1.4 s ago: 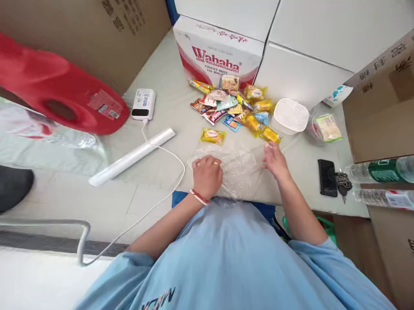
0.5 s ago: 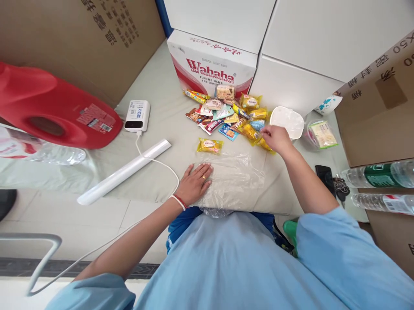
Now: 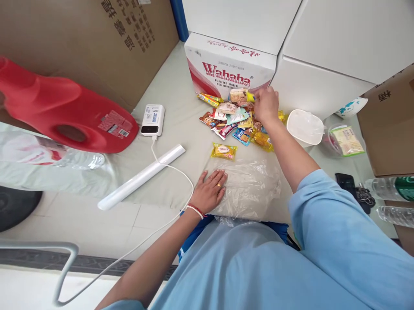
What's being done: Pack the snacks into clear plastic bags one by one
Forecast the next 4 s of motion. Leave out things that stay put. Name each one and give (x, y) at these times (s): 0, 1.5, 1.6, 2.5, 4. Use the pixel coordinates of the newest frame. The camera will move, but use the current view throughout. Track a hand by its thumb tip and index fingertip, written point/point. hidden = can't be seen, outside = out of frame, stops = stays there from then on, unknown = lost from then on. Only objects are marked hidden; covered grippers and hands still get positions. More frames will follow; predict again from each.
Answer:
clear plastic bag: (247, 189) (247, 189) (247, 189) (247, 189) (247, 180)
long yellow snack bars: (210, 100) (267, 216) (276, 217) (236, 183) (250, 189)
left hand: (224, 188)/(228, 175) (229, 193)/(229, 174) (230, 195)/(230, 174) (230, 196)/(228, 173) (219, 192)/(220, 193)
right hand: (256, 95)/(256, 96) (283, 224)/(279, 220) (292, 227)/(287, 222) (238, 191)/(238, 178) (275, 194)/(272, 195)

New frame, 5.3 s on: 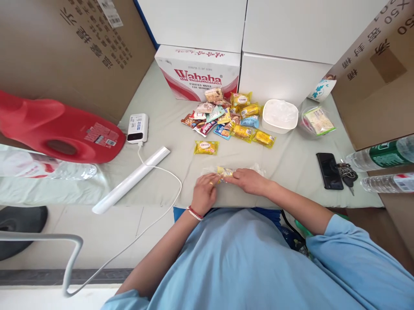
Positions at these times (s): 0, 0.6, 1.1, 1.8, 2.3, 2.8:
clear plastic bag: (233, 173) (231, 176) (233, 177) (234, 178) (225, 174) (223, 175)
long yellow snack bars: (226, 173) (224, 177) (232, 177) (232, 178) (223, 173) (222, 174)
left hand: (214, 186)/(223, 178) (213, 176)/(213, 172) (233, 185)/(235, 178) (232, 191)/(234, 178) (225, 186)/(228, 178) (224, 178)/(221, 175)
right hand: (234, 182)/(226, 182) (230, 186)/(224, 186) (242, 177)/(235, 178) (250, 178)/(246, 177) (230, 171)/(225, 173) (228, 177)/(226, 174)

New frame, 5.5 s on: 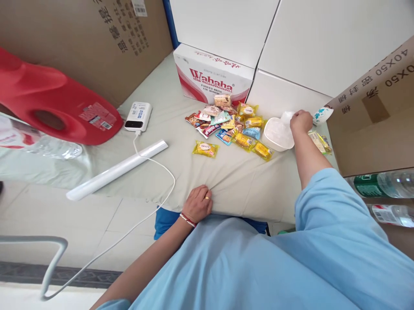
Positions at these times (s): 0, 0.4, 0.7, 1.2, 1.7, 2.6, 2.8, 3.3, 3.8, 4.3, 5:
clear tub of wrapped snacks: (319, 142) (319, 142) (319, 142) (317, 138) (321, 122) (321, 117) stops
clear plastic bag: (287, 118) (248, 161) (220, 190) (207, 191) (207, 192) (210, 189) (215, 189) (206, 190) (196, 189) (199, 189) (221, 192)
crumpled clear plastic bag: hidden hidden hidden hidden hidden hidden hidden (208, 190) (236, 171) (283, 126) (283, 124)
left hand: (209, 197)/(214, 194) (218, 190)/(218, 183) (223, 187)/(222, 181) (207, 190)/(207, 182) (207, 191)/(207, 183) (207, 192)/(207, 184) (209, 190)/(212, 186) (206, 190)/(206, 190) (191, 185)/(193, 190) (200, 196)/(196, 187) (219, 198)/(215, 189)
right hand: (301, 112)/(297, 113) (254, 159)/(253, 160) (260, 171)/(258, 168) (315, 150)/(316, 140) (321, 131)/(319, 123) (314, 127)/(323, 120) (273, 162)/(270, 162) (215, 186)/(216, 187) (242, 169)/(245, 169) (278, 133)/(284, 124) (225, 195)/(226, 190)

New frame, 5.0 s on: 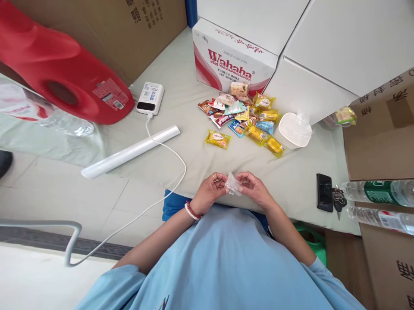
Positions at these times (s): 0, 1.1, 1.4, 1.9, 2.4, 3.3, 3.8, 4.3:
left hand: (232, 190)/(226, 181) (222, 171)/(222, 180) (233, 182)/(231, 186) (217, 175)/(205, 158) (212, 165)/(206, 170) (196, 161)/(187, 153) (216, 173)/(218, 159) (219, 178)/(218, 159)
right hand: (237, 188)/(237, 182) (261, 169)/(262, 173) (241, 173)/(241, 171) (248, 180)/(250, 182) (258, 181)/(259, 182) (254, 162)/(258, 164) (266, 154)/(267, 149) (248, 149)/(245, 147)

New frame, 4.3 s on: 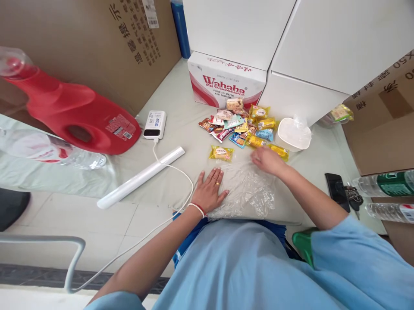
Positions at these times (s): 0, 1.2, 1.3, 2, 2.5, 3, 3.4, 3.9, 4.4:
mint green snack packet: (234, 121) (234, 121) (234, 121) (234, 121) (236, 188) (232, 189) (246, 183) (237, 185) (239, 183)
yellow packet with black stripe: (242, 127) (242, 127) (239, 125) (240, 187) (240, 188) (233, 184) (247, 180) (235, 180) (238, 180)
right hand: (252, 158)/(249, 157) (248, 144)/(242, 137) (241, 135)/(238, 121) (249, 183)/(249, 176) (240, 196)/(235, 178) (234, 195)/(234, 174) (251, 188)/(247, 171) (240, 191)/(231, 174) (241, 189)/(235, 174)

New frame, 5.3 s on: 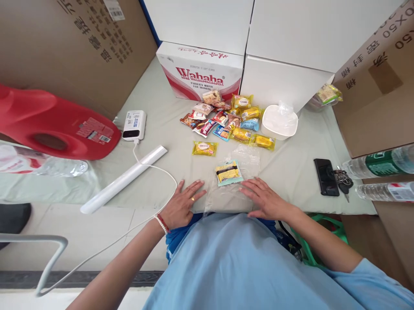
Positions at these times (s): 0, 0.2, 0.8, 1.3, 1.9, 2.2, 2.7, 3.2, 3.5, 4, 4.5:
clear plastic bag: (232, 179) (233, 178) (230, 178) (230, 178) (231, 174) (231, 173) (229, 169) (226, 169) (226, 171) (231, 175) (229, 178)
left hand: (190, 209)/(208, 190) (199, 206)/(219, 194) (193, 181)/(205, 174) (211, 195)/(224, 181) (211, 196)/(214, 183) (212, 187)/(214, 182) (207, 176)/(207, 178) (199, 176)/(194, 170) (212, 187)/(217, 182) (227, 183)/(230, 174) (227, 182)/(230, 177)
right hand: (247, 210)/(239, 189) (251, 191)/(244, 190) (254, 187)/(248, 188) (244, 167)/(241, 167) (244, 163)/(245, 165) (244, 163)/(247, 165) (247, 159)/(250, 166) (246, 156)/(244, 156) (227, 163)/(226, 160) (228, 156)/(225, 146) (224, 163)/(224, 165)

